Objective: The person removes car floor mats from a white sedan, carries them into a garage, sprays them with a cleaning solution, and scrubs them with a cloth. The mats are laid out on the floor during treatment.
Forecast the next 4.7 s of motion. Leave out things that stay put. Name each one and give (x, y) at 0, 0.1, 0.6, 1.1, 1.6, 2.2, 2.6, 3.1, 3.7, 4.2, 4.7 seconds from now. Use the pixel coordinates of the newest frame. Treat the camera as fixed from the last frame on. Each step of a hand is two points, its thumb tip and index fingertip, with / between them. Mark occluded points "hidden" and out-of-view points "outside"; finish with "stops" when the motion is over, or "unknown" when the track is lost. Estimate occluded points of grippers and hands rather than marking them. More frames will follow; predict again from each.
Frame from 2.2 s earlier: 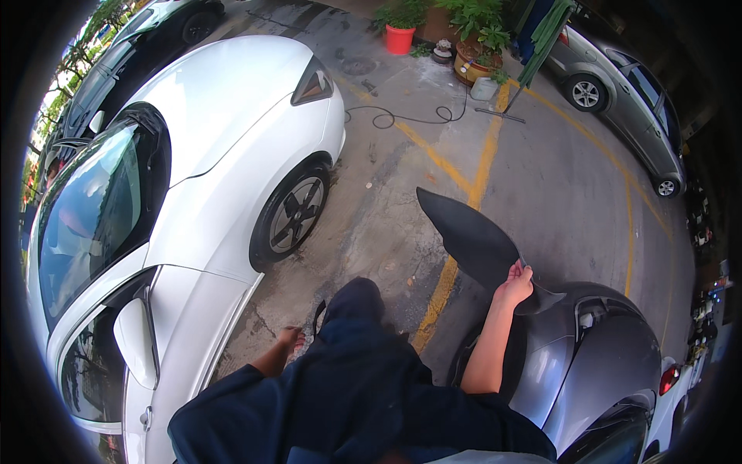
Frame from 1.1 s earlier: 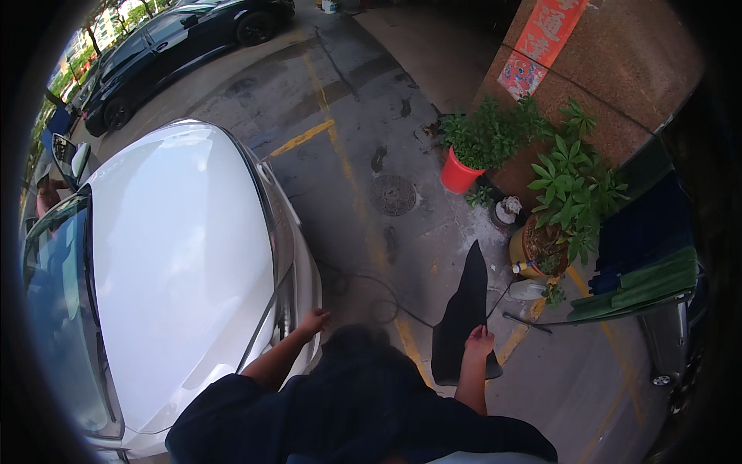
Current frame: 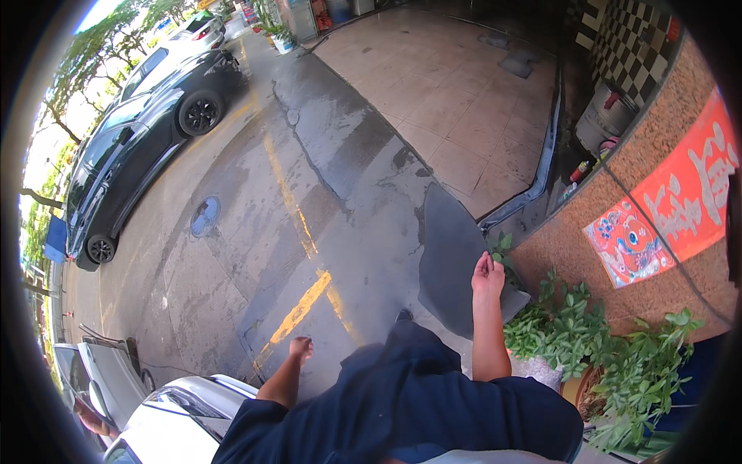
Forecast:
dark gray car floor mat: (456, 263) (458, 242) (476, 167) (480, 140) (481, 99) (483, 61) (489, 39) (477, 43) stops
left hand: (309, 342)/(311, 344) (310, 341)/(311, 342) (332, 204)/(333, 205) (374, 68)/(374, 70) (372, 79)/(373, 78) (402, 12)/(402, 13) (396, 31)/(397, 31) outside/(399, 1) (397, 8)/(398, 8) outside outside
right hand: (497, 263)/(491, 259) (496, 222)/(489, 220) (499, 112)/(495, 113) (487, 71)/(485, 73) (482, 38)/(481, 40) (484, 8)/(484, 9) outside/(485, 0) (456, 28)/(457, 30) outside (443, 0)/(443, 1) outside

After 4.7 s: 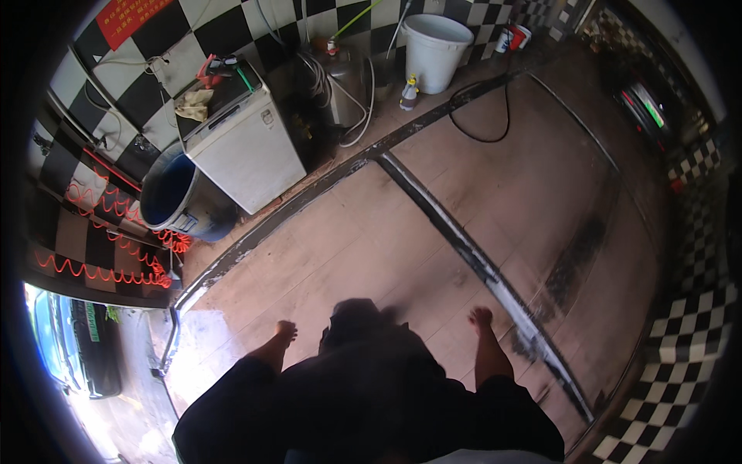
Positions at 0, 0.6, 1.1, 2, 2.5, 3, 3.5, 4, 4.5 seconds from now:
white and yellow pump sprayer: (409, 95) (409, 95) (409, 95) (415, 110) (423, 158) (435, 255) (453, 390) (435, 463) outside
left hand: (294, 324)/(296, 327) (338, 201)/(339, 204) (391, 173)/(391, 178) (452, 127)/(452, 136) (427, 148)/(423, 151) (443, 269)/(434, 283) (470, 401)/(466, 412) (513, 382)/(516, 376) (502, 401)/(500, 396)
right hand: (471, 310)/(472, 312) (444, 159)/(443, 160) (432, 98)/(433, 99) (421, 108)/(416, 108) (419, 164)/(409, 167) (427, 259)/(418, 263) (451, 383)/(440, 385) outside/(427, 463) outside

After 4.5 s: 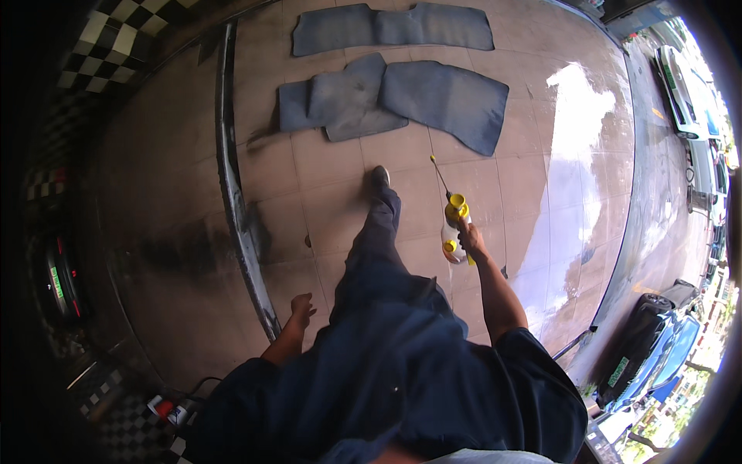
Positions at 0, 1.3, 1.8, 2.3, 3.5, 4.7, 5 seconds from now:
white and yellow pump sprayer: (456, 230) (484, 152) (484, 195) (480, 159) (469, 167) (440, 154) (444, 152)
left hand: (307, 293)/(307, 294) (344, 229)/(342, 231) (350, 216)/(349, 219) (355, 215)/(353, 219) (365, 233)/(365, 235) (437, 137)/(436, 136) (425, 129)/(429, 121)
right hand: (463, 218)/(460, 233) (491, 143)/(487, 152) (491, 189)/(487, 198) (484, 154)/(485, 164) (466, 163)/(469, 174) (442, 160)/(446, 162) (450, 172)/(453, 174)

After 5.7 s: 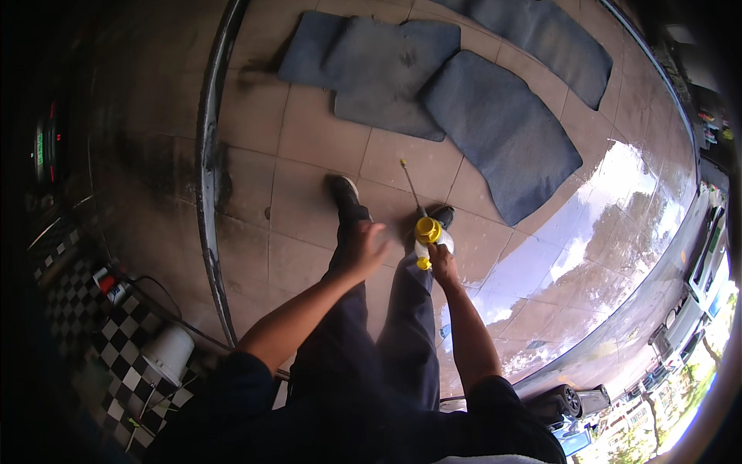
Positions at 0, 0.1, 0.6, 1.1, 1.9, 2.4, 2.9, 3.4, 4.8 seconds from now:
white and yellow pump sprayer: (431, 242) (442, 238) (449, 200) (409, 151) (404, 177) (457, 244) (510, 250) (560, 149) (639, 206)
left hand: (388, 242)/(383, 228) (344, 253)/(339, 244) (287, 307)/(286, 308) (285, 304)/(288, 305) (287, 304)/(290, 304) (277, 297)/(277, 297) (322, 310)/(319, 307) (368, 266)/(367, 265) (645, 198)/(647, 195)
right hand: (431, 251)/(429, 247) (440, 243)/(440, 242) (456, 191)/(455, 204) (406, 135)/(415, 150) (411, 160)/(413, 174) (450, 246)/(453, 239) (517, 240)/(511, 248) (568, 134)/(560, 148) (630, 211)/(627, 216)

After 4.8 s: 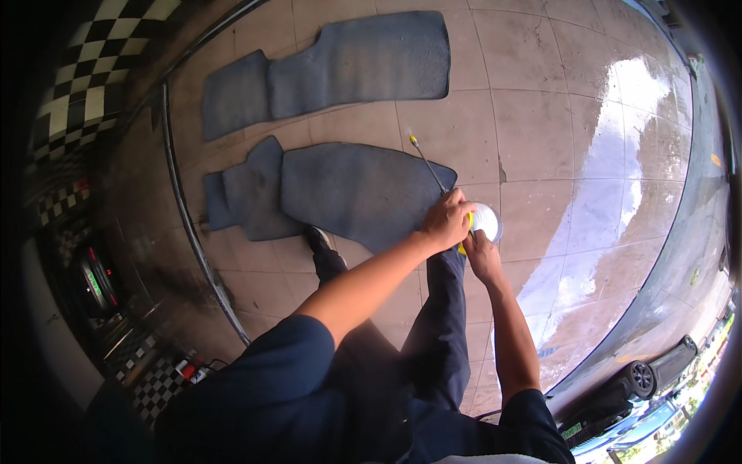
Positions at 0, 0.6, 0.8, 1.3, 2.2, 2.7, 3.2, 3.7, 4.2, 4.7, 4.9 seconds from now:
white and yellow pump sprayer: (477, 226) (425, 230) (407, 195) (439, 139) (382, 175) (295, 147) (248, 165) (223, 188) (246, 169) (211, 168) (211, 187)
left hand: (467, 216)/(473, 208) (419, 207)/(421, 187) (353, 213)/(341, 197) (301, 343)/(297, 342) (314, 342)/(314, 342) (322, 350)/(329, 348) (301, 340)/(312, 334) (293, 339)/(304, 336) (291, 339)/(302, 334) stops
right hand: (466, 237)/(476, 240) (421, 240)/(433, 244) (411, 189)/(420, 198) (445, 115)/(448, 131) (380, 163)/(391, 175) (283, 131)/(296, 135) (234, 146)/(244, 150) (213, 175)/(221, 178) (235, 147)/(241, 154) (197, 149)/(204, 153) (198, 171)/(205, 174)

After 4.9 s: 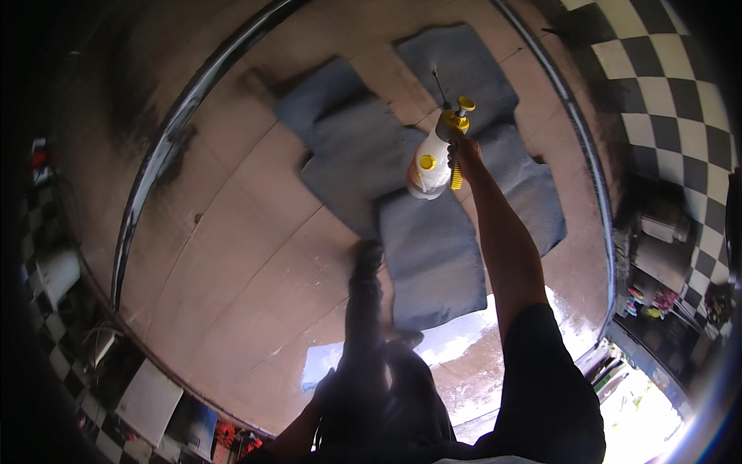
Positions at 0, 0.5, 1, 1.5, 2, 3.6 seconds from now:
white and yellow pump sprayer: (436, 158) (408, 229) (498, 313) (469, 391) (430, 408) (190, 415)
left hand: (331, 370)/(348, 371) (320, 372)/(337, 376) (319, 398)/(324, 397) (349, 455)/(351, 450) outside/(337, 463) (239, 458)/(242, 453)
right hand: (454, 129)/(452, 144) (409, 212)/(411, 223) (516, 304)/(506, 308) (473, 380)/(472, 384) (433, 406)/(433, 402) (186, 416)/(186, 412)

